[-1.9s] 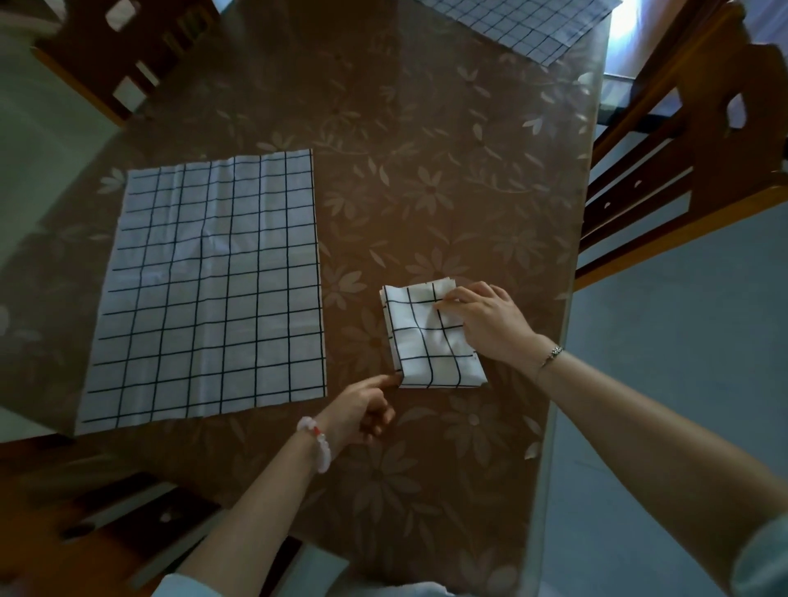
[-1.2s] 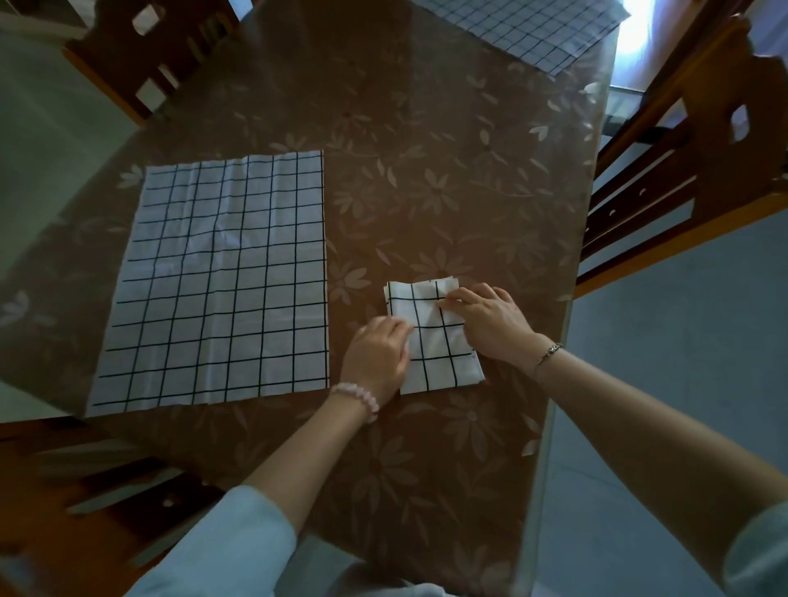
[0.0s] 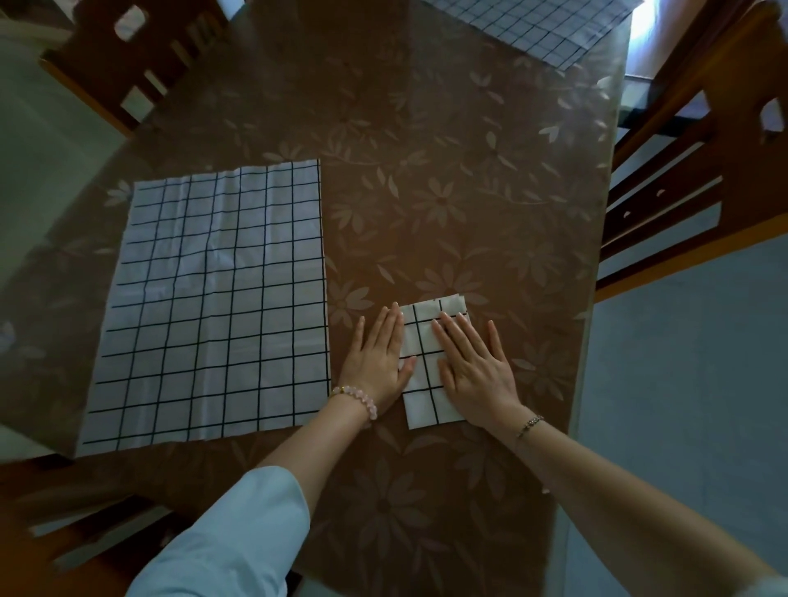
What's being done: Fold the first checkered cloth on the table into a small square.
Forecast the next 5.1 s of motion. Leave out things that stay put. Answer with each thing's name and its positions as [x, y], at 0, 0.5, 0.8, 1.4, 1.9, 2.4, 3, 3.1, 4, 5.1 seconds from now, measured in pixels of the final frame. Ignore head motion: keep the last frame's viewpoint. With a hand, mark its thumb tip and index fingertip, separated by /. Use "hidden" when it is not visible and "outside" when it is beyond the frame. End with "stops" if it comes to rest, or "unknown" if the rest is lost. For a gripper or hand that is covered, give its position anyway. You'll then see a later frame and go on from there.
white checkered cloth: [433, 362] [435, 363] [436, 360] [442, 441] [442, 449] [444, 421] [440, 466] [443, 475] [438, 441] [431, 442]
left hand: [416, 353]/[399, 310] [429, 436]/[419, 383] [412, 449]/[415, 398] [405, 505]/[412, 489] [413, 486]/[415, 465] [414, 439]/[399, 424] [398, 503]/[411, 460] [389, 525]/[413, 478] [393, 444]/[387, 452] [378, 407]/[371, 369]
right hand: [442, 360]/[439, 325] [472, 426]/[461, 386] [485, 419]/[468, 391] [493, 497]/[474, 485] [494, 474]/[483, 459] [477, 425]/[477, 412] [487, 490]/[480, 485] [491, 501]/[478, 499] [470, 438]/[477, 426] [465, 424]/[462, 385]

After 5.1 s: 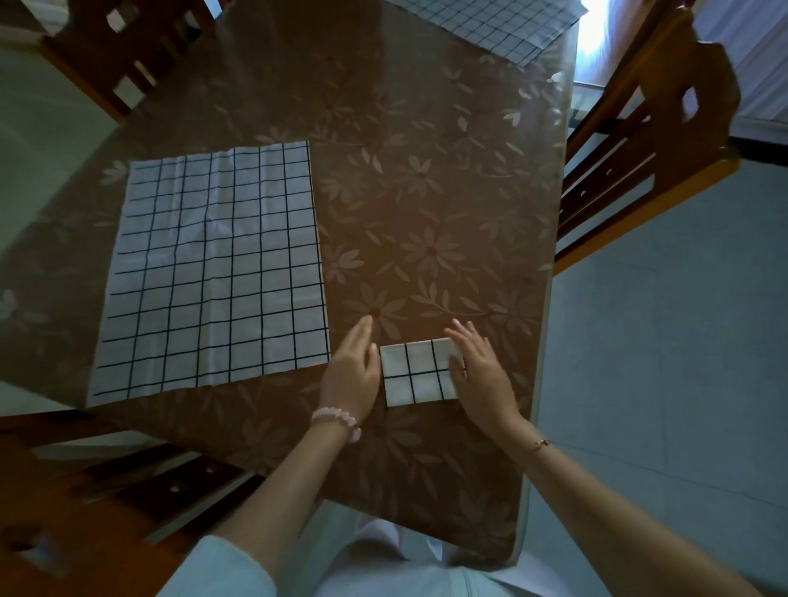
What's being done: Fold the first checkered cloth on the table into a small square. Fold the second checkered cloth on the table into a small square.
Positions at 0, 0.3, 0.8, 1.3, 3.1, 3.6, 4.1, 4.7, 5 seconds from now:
white checkered cloth: [421, 372] [422, 373] [451, 362] [466, 338] [479, 258] stops
left hand: [374, 340]/[366, 310] [367, 368]/[371, 360] [397, 360]/[396, 348] [433, 348]/[446, 343] unknown
right hand: [450, 353]/[446, 322] [469, 376]/[470, 354] [487, 384]/[492, 360] [503, 338]/[500, 320] [499, 229]/[481, 234] [521, 217]/[496, 224] [522, 198]/[509, 205] [657, 74]/[654, 72] [762, 22]/[750, 25]

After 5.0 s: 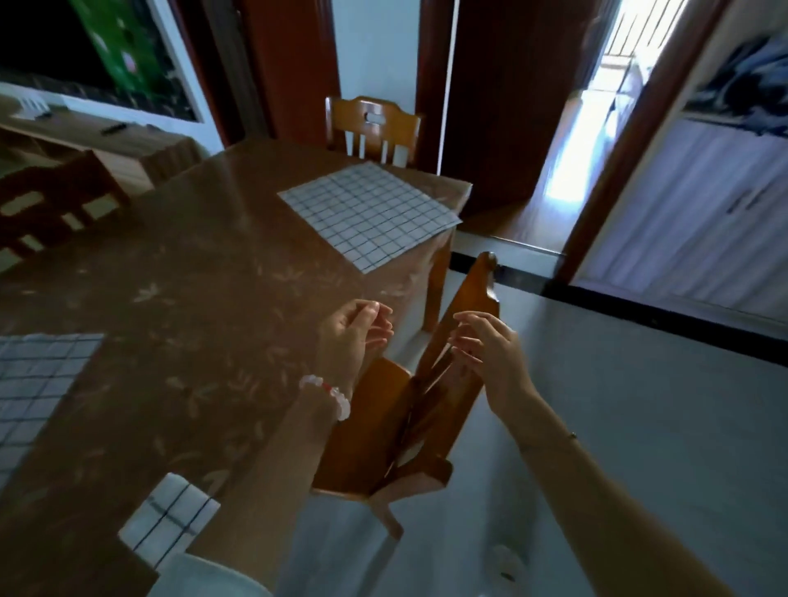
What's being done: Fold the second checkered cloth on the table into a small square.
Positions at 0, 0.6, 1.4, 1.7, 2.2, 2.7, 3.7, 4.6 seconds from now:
left hand: [372, 307]/[387, 313] [530, 218]/[545, 222] [464, 157]/[474, 160] [455, 149]/[464, 147] [436, 151]/[439, 149] [406, 172]/[406, 172] [412, 189]/[399, 196] [418, 189]/[401, 192]
right hand: [465, 317]/[451, 319] [596, 233]/[584, 237] [507, 152]/[503, 155] [485, 137]/[484, 139] [440, 137]/[441, 140] [396, 156]/[399, 160] [390, 174]/[375, 180] [387, 175]/[370, 179]

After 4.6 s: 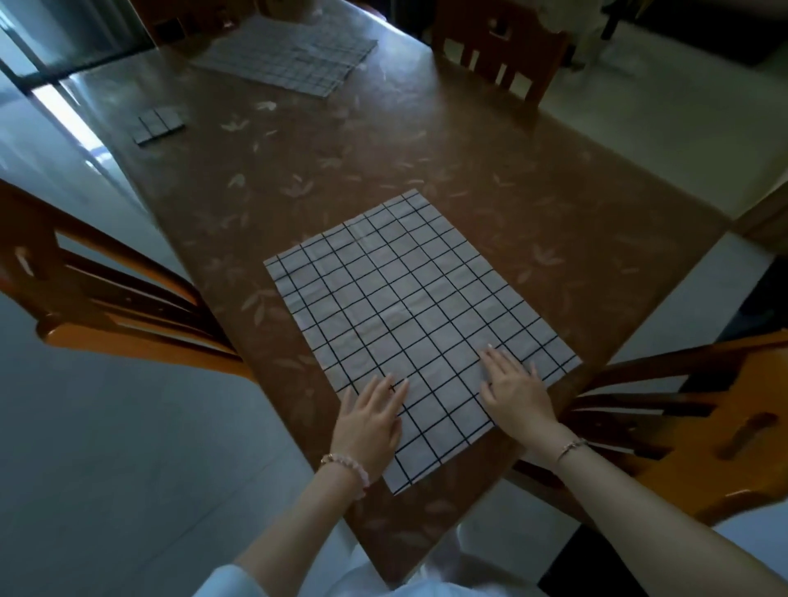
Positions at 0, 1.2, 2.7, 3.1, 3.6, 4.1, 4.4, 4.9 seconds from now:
white checkered cloth: [412, 326] [395, 327] [396, 309] [400, 299] [396, 301] [398, 301] [398, 300] [394, 283]
left hand: [400, 415]/[405, 378] [380, 490]/[387, 450] [343, 307]/[343, 310] [353, 228]/[355, 232] [351, 222]/[349, 226] [352, 223]/[349, 225] [351, 228]/[348, 219] [390, 294]/[387, 277]
right hand: [481, 379]/[483, 345] [434, 484]/[423, 439] [455, 306]/[454, 305] [444, 235]/[445, 240] [431, 216]/[433, 224] [429, 217]/[430, 221] [429, 221]/[433, 208] [401, 282]/[399, 270]

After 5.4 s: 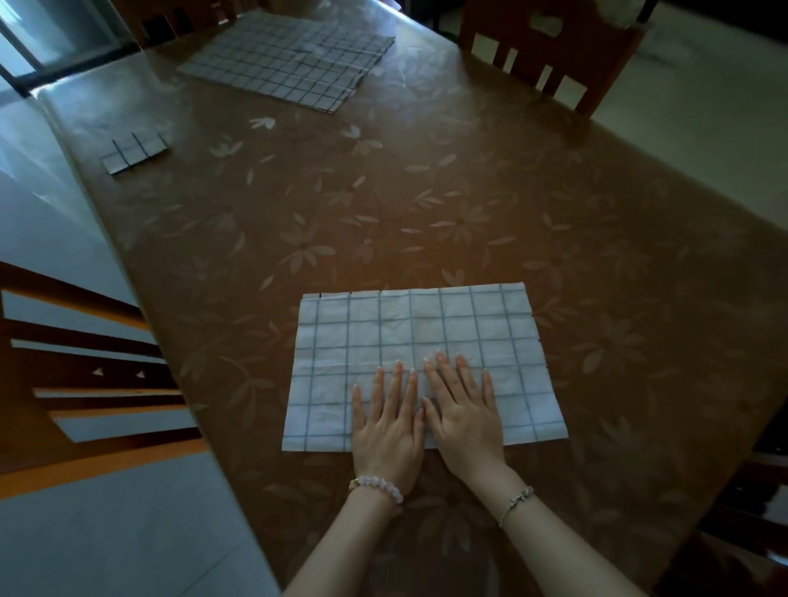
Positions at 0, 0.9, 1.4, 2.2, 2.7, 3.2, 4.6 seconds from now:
white checkered cloth: [419, 363] [419, 370] [417, 367] [420, 498] [414, 509] [405, 496] [422, 515]
left hand: [417, 403]/[406, 373] [356, 435]/[353, 381] [348, 445]/[361, 427] outside/[339, 594] [323, 561]/[321, 563] [316, 596]/[336, 566] [320, 489]/[316, 484]
right hand: [425, 398]/[433, 359] [486, 425]/[496, 377] [500, 446]/[486, 427] outside [516, 560]/[512, 554] [511, 582]/[493, 555] [511, 493]/[510, 488]

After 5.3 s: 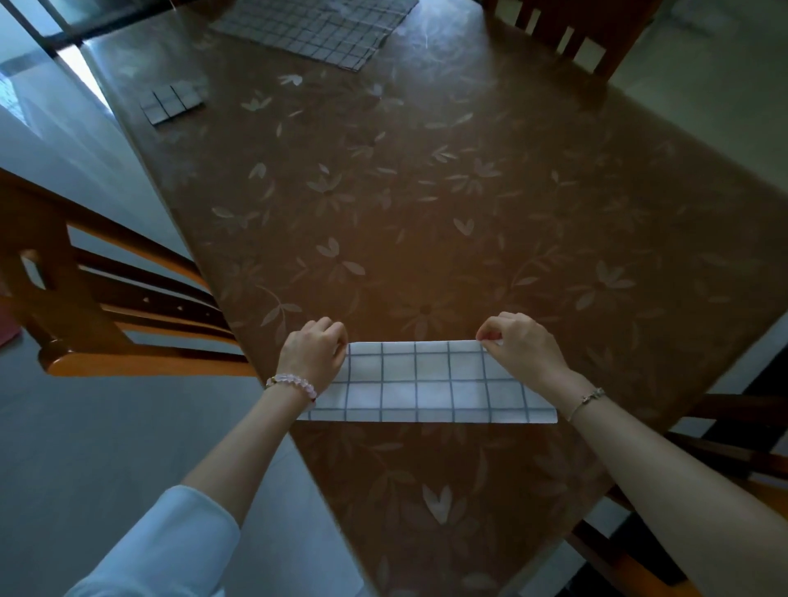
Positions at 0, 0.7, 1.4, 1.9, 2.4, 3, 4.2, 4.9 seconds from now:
white checkered cloth: [421, 383] [423, 382] [420, 384] [420, 385] [418, 385] [416, 406] [412, 405] [403, 429]
left hand: [343, 340]/[342, 340] [401, 384]/[402, 357] [401, 396]/[402, 366] [348, 392]/[337, 351] [374, 431]/[381, 421] [372, 377]/[372, 359] [375, 441]/[386, 438] [369, 461]/[375, 457]
right hand: [482, 337]/[479, 338] [444, 381]/[440, 348] [447, 396]/[456, 356] [504, 394]/[513, 356] [486, 366]/[474, 342] [474, 436]/[467, 420] [488, 450]/[451, 424] [470, 508]/[440, 464]

